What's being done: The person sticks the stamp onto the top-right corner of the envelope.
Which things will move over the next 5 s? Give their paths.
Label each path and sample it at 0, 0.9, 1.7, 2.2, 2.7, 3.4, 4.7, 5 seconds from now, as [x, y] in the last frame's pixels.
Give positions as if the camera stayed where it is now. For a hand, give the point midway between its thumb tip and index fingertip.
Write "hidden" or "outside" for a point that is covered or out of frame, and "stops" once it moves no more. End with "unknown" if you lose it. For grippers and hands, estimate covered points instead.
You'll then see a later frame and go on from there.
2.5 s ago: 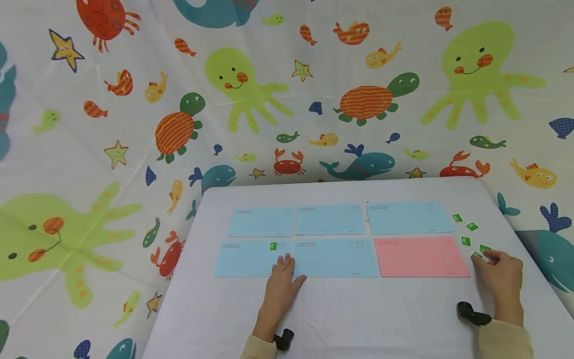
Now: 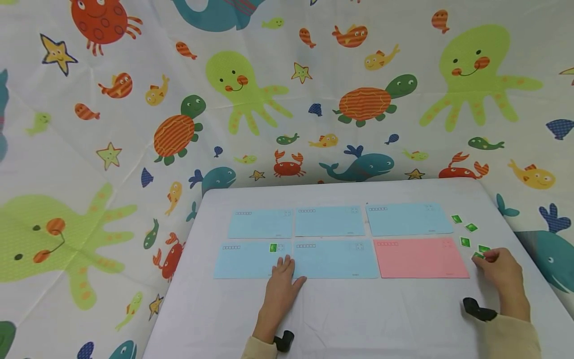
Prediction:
green postage stamp: [477, 256] [482, 259] [477, 248] [474, 243] [468, 241] [461, 238] [445, 235] [441, 233]
right hand: [480, 261] [490, 257] [480, 248] [480, 244] [472, 240] [463, 239] [448, 234] [443, 232]

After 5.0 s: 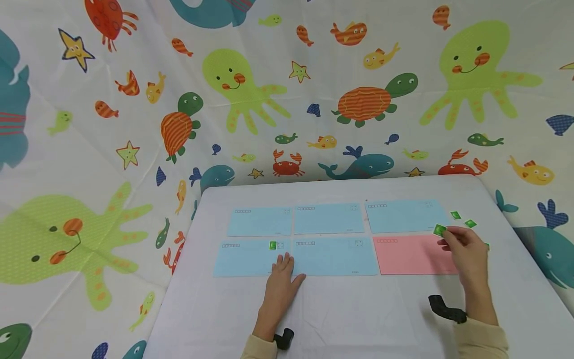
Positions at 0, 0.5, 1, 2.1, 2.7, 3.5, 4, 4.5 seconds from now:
green postage stamp: [440, 230] [431, 227] [425, 226] [406, 226] [394, 228] [380, 227] [375, 227] [369, 229]
right hand: [443, 230] [434, 228] [428, 226] [408, 225] [396, 225] [380, 227] [375, 226] [369, 228]

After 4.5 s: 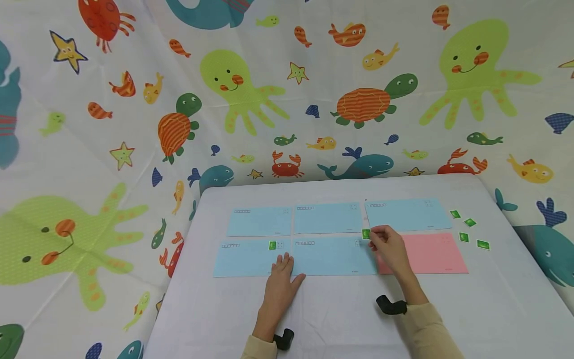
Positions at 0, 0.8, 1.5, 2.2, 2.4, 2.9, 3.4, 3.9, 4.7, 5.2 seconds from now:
green postage stamp: [367, 234] [356, 245] [353, 247] stops
right hand: [366, 233] [356, 243] [352, 246] [350, 246] [349, 246] [348, 247] [348, 247] [348, 247] [348, 247] [355, 243]

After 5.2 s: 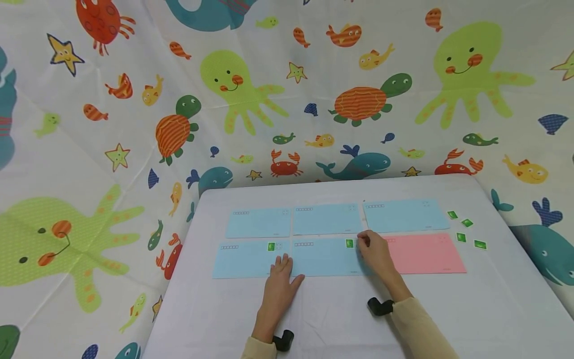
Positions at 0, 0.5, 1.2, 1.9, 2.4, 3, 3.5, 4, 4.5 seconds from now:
right hand: [354, 239] [359, 239] [370, 239] [382, 239] [393, 238] [407, 238] [418, 238] [427, 236] [436, 236]

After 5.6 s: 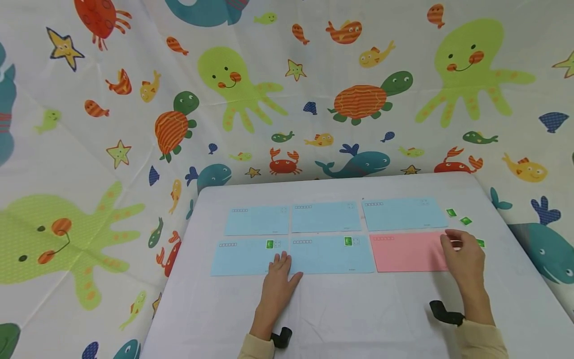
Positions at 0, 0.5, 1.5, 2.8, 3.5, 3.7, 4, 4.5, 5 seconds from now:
right hand: [444, 236] [448, 236] [460, 238] stops

